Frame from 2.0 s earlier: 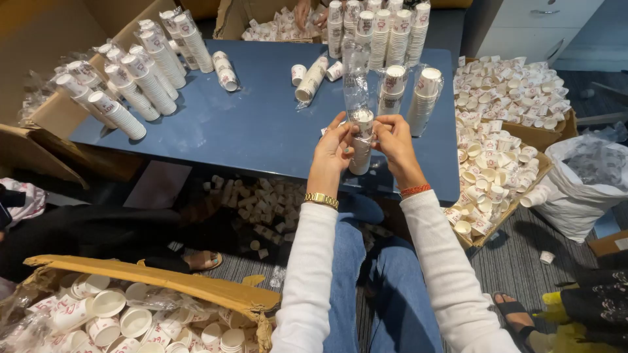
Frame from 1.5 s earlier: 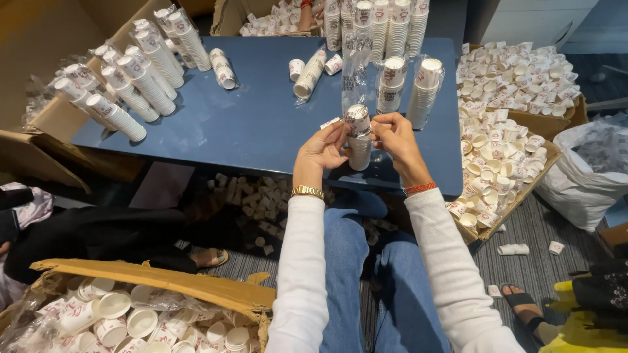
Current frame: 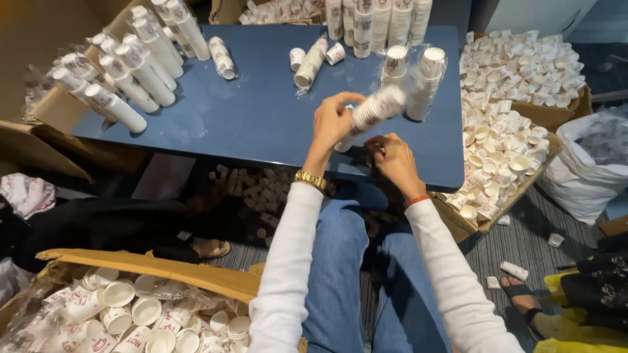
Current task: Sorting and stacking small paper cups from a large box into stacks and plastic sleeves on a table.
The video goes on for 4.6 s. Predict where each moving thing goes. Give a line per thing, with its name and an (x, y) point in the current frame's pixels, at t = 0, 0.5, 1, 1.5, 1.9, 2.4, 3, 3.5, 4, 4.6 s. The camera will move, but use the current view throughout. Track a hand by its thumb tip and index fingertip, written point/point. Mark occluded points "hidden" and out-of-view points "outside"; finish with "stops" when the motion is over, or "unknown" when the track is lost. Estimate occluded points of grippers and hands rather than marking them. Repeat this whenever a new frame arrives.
paper cup stack in clear plastic sleeve: (371, 113) (361, 111) (365, 110) (365, 109) (363, 108) (378, 119) (374, 121) (364, 125) (363, 123) (309, 128)
left hand: (345, 109)/(356, 94) (346, 118)/(352, 112) (345, 108)/(354, 106) (376, 128)/(358, 107) (369, 133)/(354, 121) (360, 133)/(369, 122) (359, 132)/(363, 128) (347, 137)/(352, 135) (342, 133)/(344, 128) (298, 125)/(306, 130)
right hand: (372, 149)/(369, 142) (356, 130)/(366, 108) (359, 130)/(371, 109) (369, 157)/(372, 126) (354, 126)/(373, 97) (375, 142)/(390, 111) (373, 147)/(387, 122) (359, 150)/(367, 126) (351, 147)/(363, 126) (298, 145)/(310, 126)

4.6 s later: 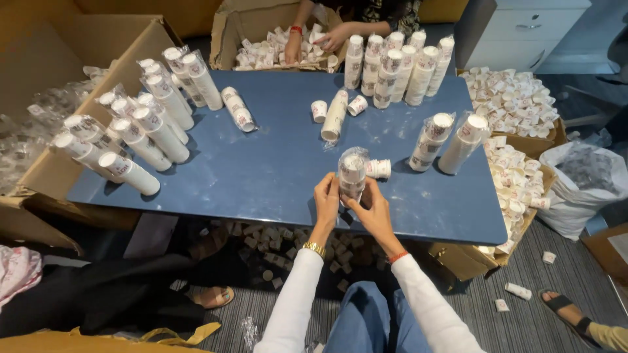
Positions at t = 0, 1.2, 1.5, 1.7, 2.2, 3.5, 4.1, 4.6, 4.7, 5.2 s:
paper cup stack in clear plastic sleeve: (351, 179) (342, 172) (340, 174) (339, 172) (339, 168) (337, 176) (332, 178) stops
left hand: (337, 176)/(344, 180) (326, 174)/(332, 174) (323, 176)/(331, 176) (322, 175)/(332, 177) (318, 177)/(328, 175) (319, 179)/(329, 178) (318, 184)/(322, 179) (316, 184)/(321, 183) (315, 185)/(320, 184) (321, 187)/(329, 185)
right hand: (346, 199)/(355, 179) (355, 183)/(351, 179) (355, 182)/(345, 182) (353, 181)/(348, 185) (358, 180)/(355, 180) (348, 187)/(345, 190) (328, 201)/(338, 169) (326, 204)/(336, 175) stops

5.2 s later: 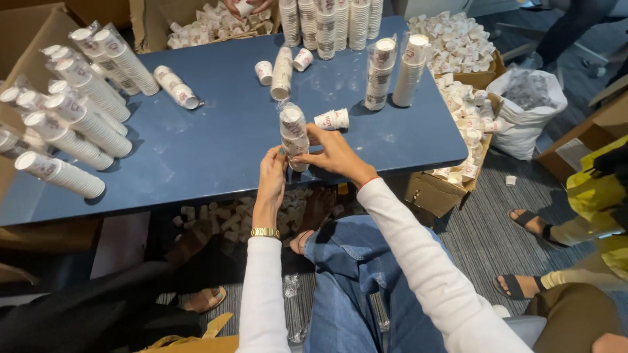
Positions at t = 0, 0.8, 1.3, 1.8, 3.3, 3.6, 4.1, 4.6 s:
paper cup stack in clear plastic sleeve: (294, 137) (293, 136) (288, 140) (295, 138) (296, 135) (279, 131) (290, 140) (292, 139)
left hand: (283, 148)/(291, 146) (278, 147)/(284, 146) (278, 147)/(284, 150) (282, 150)/(282, 153) (271, 155)/(272, 143) (278, 157)/(266, 149) (290, 160)/(273, 147) (293, 156)/(280, 138)
right hand: (295, 159)/(297, 132) (306, 153)/(311, 133) (305, 142)/(302, 150) (306, 142)/(314, 157) (285, 166)/(292, 161) (287, 156)/(288, 141) (296, 153)/(300, 151) (298, 155)/(301, 154)

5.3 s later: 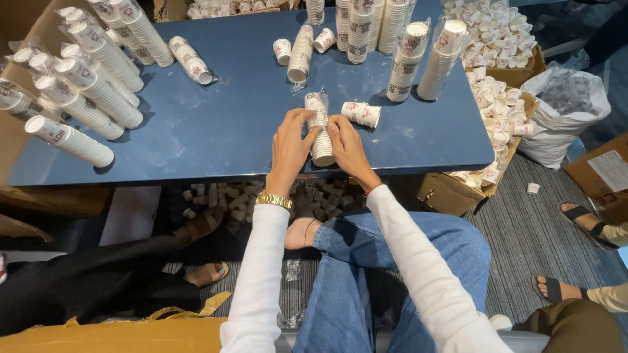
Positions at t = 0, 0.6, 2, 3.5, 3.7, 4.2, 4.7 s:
paper cup stack in clear plastic sleeve: (319, 127) (316, 127) (300, 122) (316, 116) (316, 118) (325, 117) (356, 111)
short stack of paper cups: hidden hidden hidden (396, 132) (393, 129) (413, 122) (413, 122)
left hand: (318, 127)/(311, 121) (305, 120)/(298, 119) (292, 130)/(290, 126) (328, 123)/(308, 94) (328, 122)/(305, 92) (333, 129)/(321, 95) (337, 121)/(343, 110)
right hand: (330, 122)/(328, 125) (308, 148)/(318, 119) (308, 146)/(313, 119) (389, 142)/(398, 113) (370, 116)/(385, 85) (330, 119)/(332, 113) (346, 85)/(348, 79)

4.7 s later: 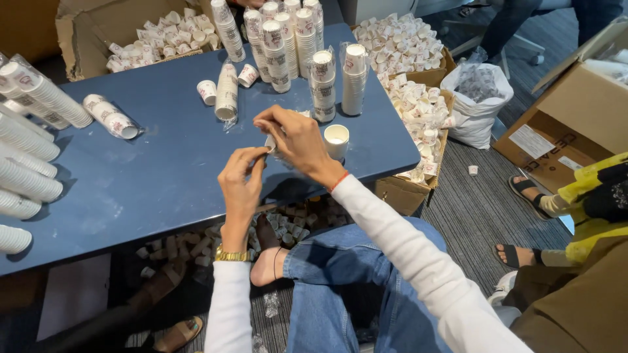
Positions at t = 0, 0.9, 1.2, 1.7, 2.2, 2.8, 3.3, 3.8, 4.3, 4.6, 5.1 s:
paper cup stack in clear plastic sleeve: (277, 145) (276, 182) (287, 191) (292, 226) (285, 240) (322, 187) (300, 148) (341, 214) (300, 229) (297, 208) (309, 205)
left hand: (262, 157)/(265, 146) (249, 152)/(252, 145) (266, 156)/(268, 146) (278, 180)/(281, 174) (289, 205)/(292, 201) (282, 196)/(293, 195) (288, 192)/(292, 206) (317, 202)/(328, 197) (273, 212)/(264, 205) (276, 215)/(261, 217) (273, 207)/(257, 202)
right hand: (259, 124)/(260, 119) (282, 162)/(278, 144) (295, 151)/(292, 151) (302, 198)/(294, 189) (296, 264)/(306, 234) (336, 185)/(312, 181) (335, 180)/(310, 177) (350, 168)/(323, 182) (379, 156)/(378, 155) (303, 234)/(314, 181) (321, 208)/(309, 183)

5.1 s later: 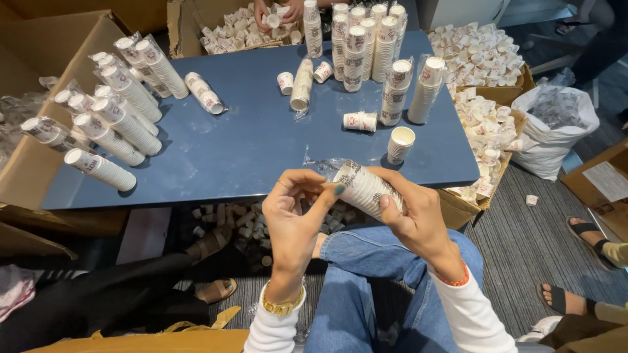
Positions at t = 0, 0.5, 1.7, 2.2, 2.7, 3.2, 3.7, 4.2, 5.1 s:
paper cup stack in clear plastic sleeve: (368, 191) (385, 204) (350, 215) (352, 217) (363, 201) (376, 249) (389, 216) (406, 235) (403, 246)
left hand: (335, 186)/(323, 178) (352, 228)/(342, 215) (336, 173)/(277, 167) (322, 165)/(301, 150) (347, 208)/(331, 201) (366, 229)/(341, 231) (362, 203)/(363, 191) (378, 232)/(377, 220) (359, 243)/(366, 226)
right hand: (379, 197)/(371, 173) (400, 199)/(387, 184) (355, 237)/(345, 227) (353, 240)/(351, 200) (360, 226)/(364, 179) (364, 273)/(352, 209) (367, 234)/(394, 188) (393, 257)/(396, 214) (422, 275)/(419, 212)

